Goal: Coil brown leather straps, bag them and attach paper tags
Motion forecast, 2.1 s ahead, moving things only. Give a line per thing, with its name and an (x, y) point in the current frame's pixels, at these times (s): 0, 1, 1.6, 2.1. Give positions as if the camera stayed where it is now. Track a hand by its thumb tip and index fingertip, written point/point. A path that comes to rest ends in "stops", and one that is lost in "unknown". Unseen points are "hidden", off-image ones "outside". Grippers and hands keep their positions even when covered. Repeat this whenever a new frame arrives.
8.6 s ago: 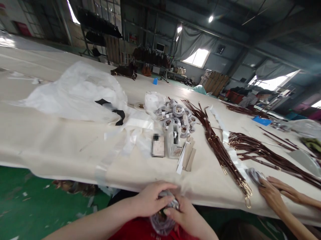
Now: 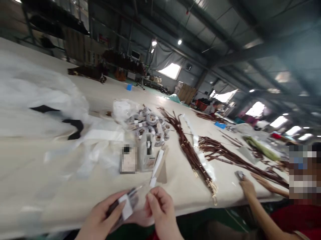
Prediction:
coiled strap in clear plastic bag: (125, 203) (131, 205) (138, 213) (128, 206)
white paper tag strip: (125, 207) (132, 202) (140, 213) (126, 193)
left hand: (128, 201)/(130, 193) (134, 204)/(138, 193) (139, 221)/(145, 202) (129, 191)/(133, 195)
right hand: (149, 192)/(148, 204) (131, 210)/(129, 220) (132, 210)/(136, 220) (141, 206)/(145, 195)

